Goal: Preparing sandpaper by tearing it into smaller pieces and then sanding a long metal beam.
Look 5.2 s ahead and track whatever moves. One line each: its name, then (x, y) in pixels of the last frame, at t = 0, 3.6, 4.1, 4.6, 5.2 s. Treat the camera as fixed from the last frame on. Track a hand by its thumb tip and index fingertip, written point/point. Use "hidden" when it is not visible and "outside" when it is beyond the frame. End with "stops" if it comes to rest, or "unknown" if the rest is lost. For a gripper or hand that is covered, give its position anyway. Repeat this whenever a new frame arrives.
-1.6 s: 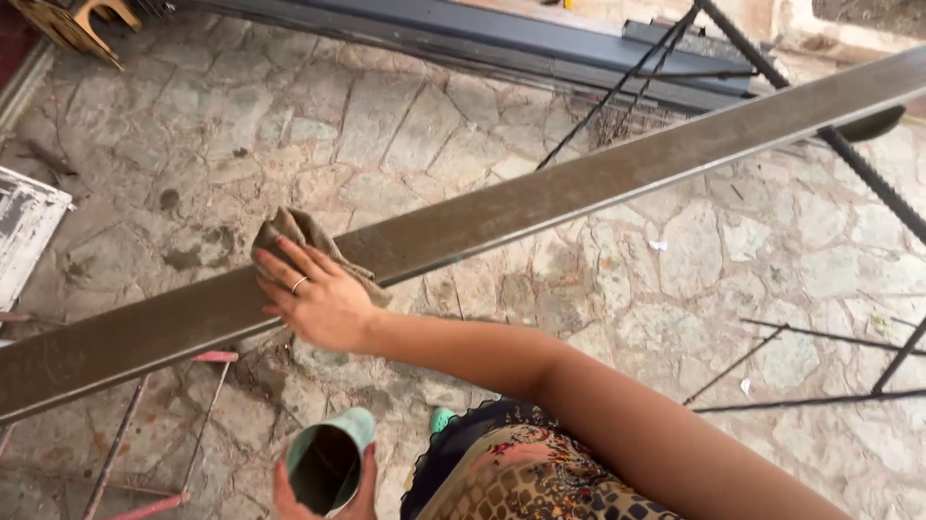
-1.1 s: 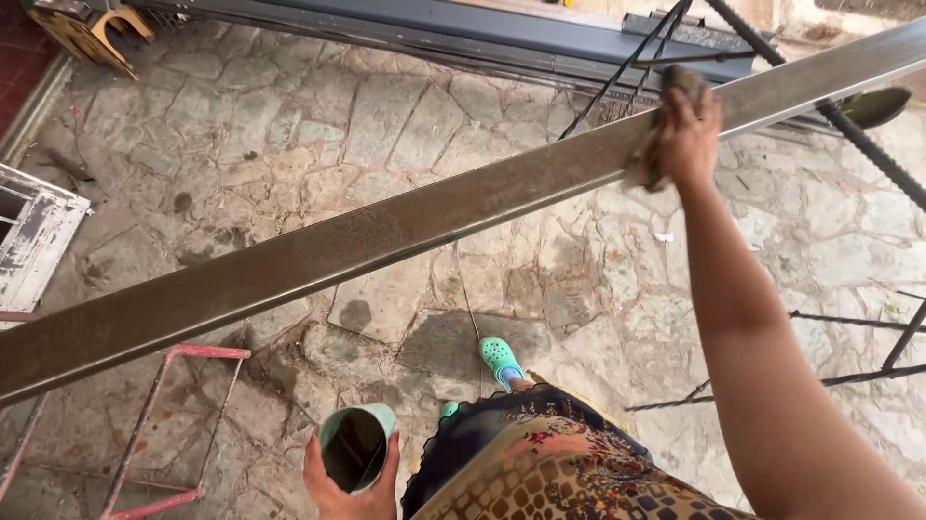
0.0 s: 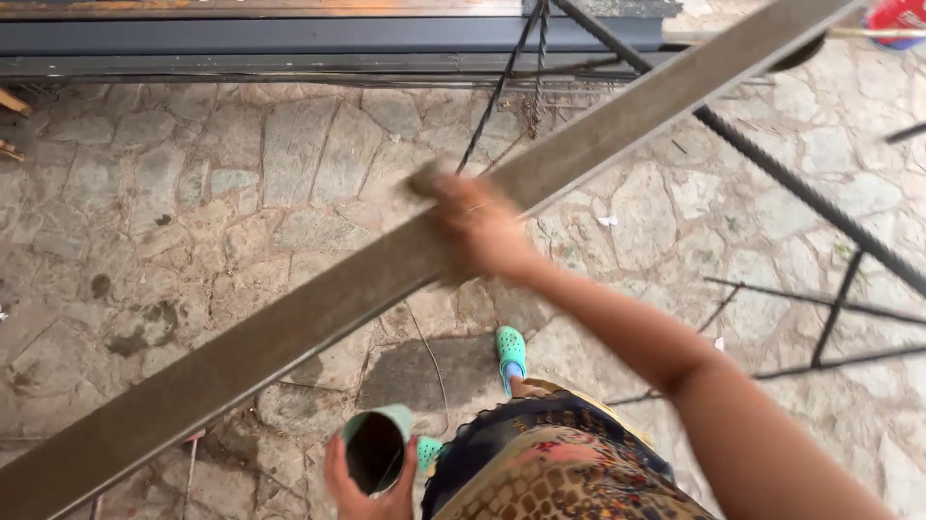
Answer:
olive-brown rag: (446, 214) outside outside (509, 168) (145, 409)
mint green plastic cup: (375, 449) hidden hidden (462, 454) outside
right hand: (454, 238)/(410, 188) outside (796, 46)/(783, 10) (556, 208)/(516, 192) (212, 436)/(147, 435)

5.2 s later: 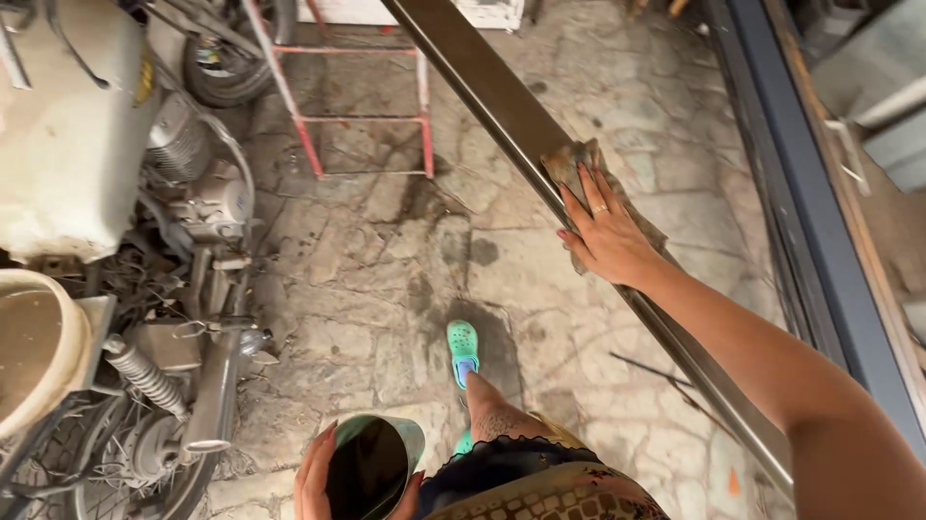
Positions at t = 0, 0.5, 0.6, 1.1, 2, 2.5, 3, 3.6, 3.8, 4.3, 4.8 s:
olive-brown rag: (590, 185) outside outside outside outside outside outside outside outside (381, 226) outside
mint green plastic cup: (370, 465) (292, 216) (282, 193) (173, 25) outside outside outside outside outside (236, 88) (293, 328)
left hand: (412, 470)/(332, 432) (339, 215)/(243, 195) (327, 189)/(236, 174) (219, 36)/outside outside outside outside (187, 6)/outside (192, 17)/outside (240, 118)/(245, 59) (276, 356)/(325, 314)
right hand: (562, 232)/(564, 186) (404, 38)/outside (383, 11)/outside outside outside outside outside outside (378, 27)/outside (372, 239)/(391, 217) outside

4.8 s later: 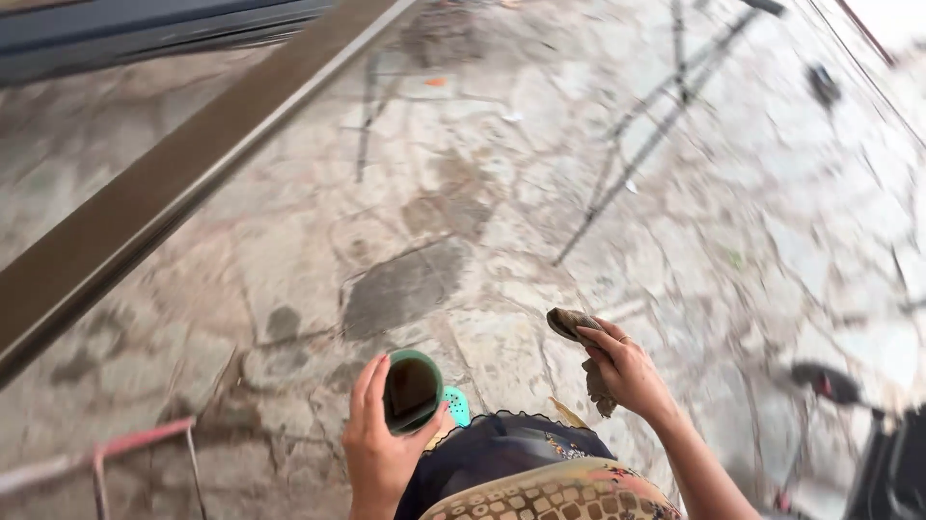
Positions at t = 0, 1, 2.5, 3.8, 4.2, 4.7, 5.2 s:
olive-brown rag: (584, 344) (785, 277) outside outside outside outside outside
mint green plastic cup: (409, 391) (724, 97) outside outside outside outside outside
left hand: (443, 399)/(385, 360) (728, 129)/(733, 69) outside outside outside outside outside
right hand: (590, 350)/(577, 330) (791, 287)/(789, 274) outside outside outside outside outside

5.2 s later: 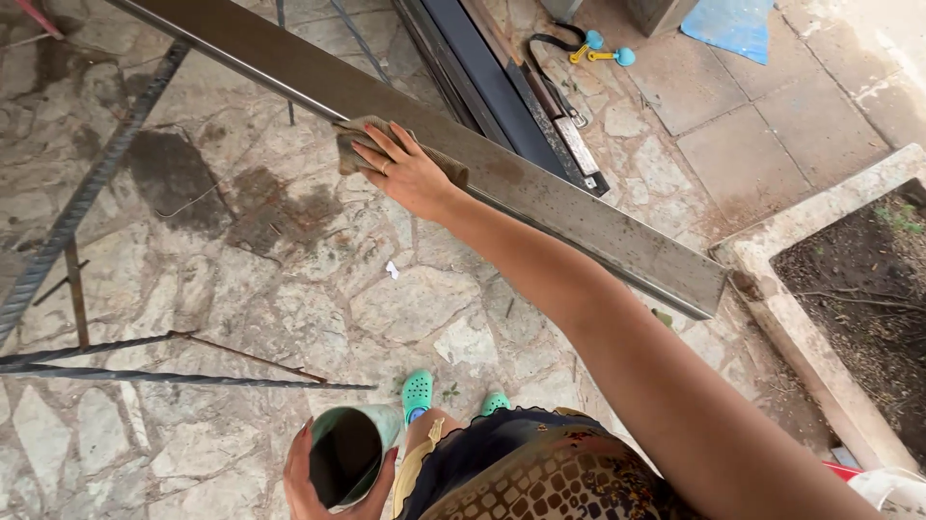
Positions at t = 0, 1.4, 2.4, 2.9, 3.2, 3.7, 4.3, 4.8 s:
olive-brown rag: (388, 150) outside outside stops
mint green plastic cup: (349, 454) (249, 174) outside (242, 5) (237, 4) outside (209, 2) (209, 2)
dark folded sandpaper: hidden hidden hidden outside outside (464, 137) (563, 173) (475, 147)
left hand: (394, 447)/(306, 430) (251, 147)/(147, 88) outside outside outside outside outside (425, 86)/(421, 51)
right hand: (400, 187)/(364, 172) outside outside outside outside (408, 160)/(451, 138) (503, 140)/(580, 148) (400, 143)/(487, 127)

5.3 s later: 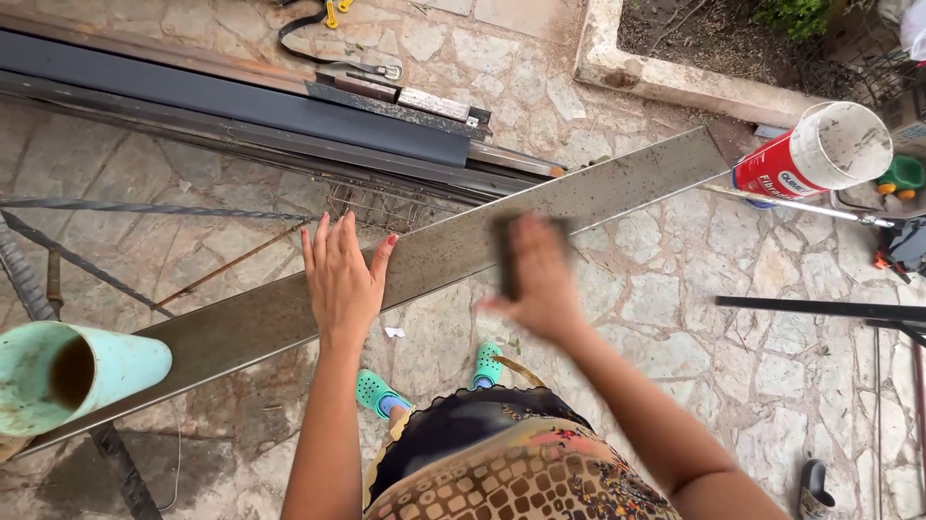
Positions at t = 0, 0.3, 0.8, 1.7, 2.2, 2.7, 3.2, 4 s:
dark folded sandpaper: (530, 254) (468, 276) (585, 212) (669, 167) (692, 158) (542, 233) (515, 266) (628, 211)
left hand: (398, 237)/(354, 216) (397, 234)/(357, 214) (363, 234)/(339, 209) (368, 238)/(341, 214) (371, 241)/(346, 219) (373, 240)/(347, 218) stops
right hand: (481, 295)/(526, 213) (430, 336)/(464, 231) (531, 254)/(575, 186) (592, 191)/(649, 146) (598, 175)/(660, 137) (499, 290)/(533, 205) (485, 320)/(516, 222) (555, 247)/(611, 188)

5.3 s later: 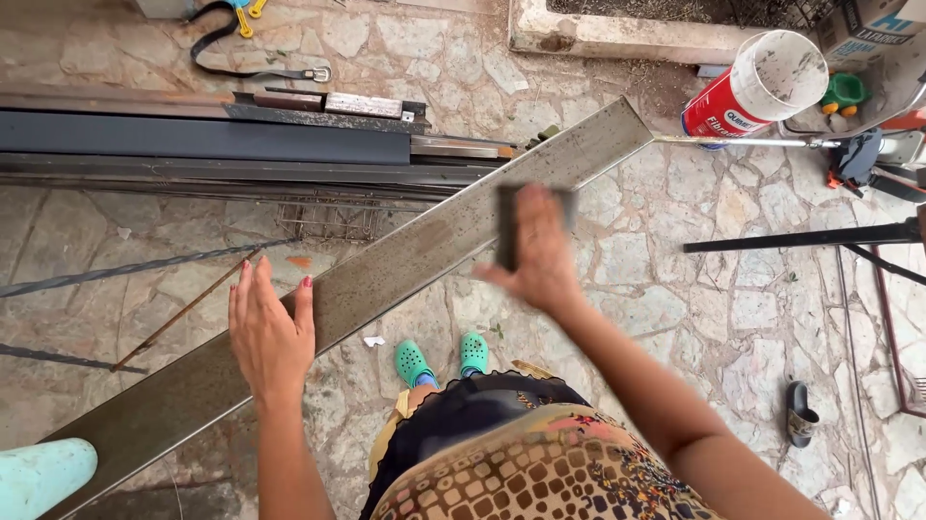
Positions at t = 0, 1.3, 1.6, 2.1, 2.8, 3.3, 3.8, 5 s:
dark folded sandpaper: (534, 224) (532, 209) (488, 212) (469, 225) (484, 199) (588, 132) (617, 142) (426, 267)
left hand: (303, 279)/(263, 262) (330, 257)/(293, 243) (303, 275)/(269, 262) (305, 281)/(272, 261) (313, 286)/(279, 261) (318, 287)/(283, 262) (320, 288)/(283, 263) (321, 290)/(277, 270)
right hand: (467, 282)/(516, 199) (483, 240)/(531, 174) (437, 263)/(481, 183) (423, 276)/(467, 192) (449, 236)/(483, 160) (524, 147)/(580, 104) (552, 148)/(612, 112) (392, 342)/(410, 234)

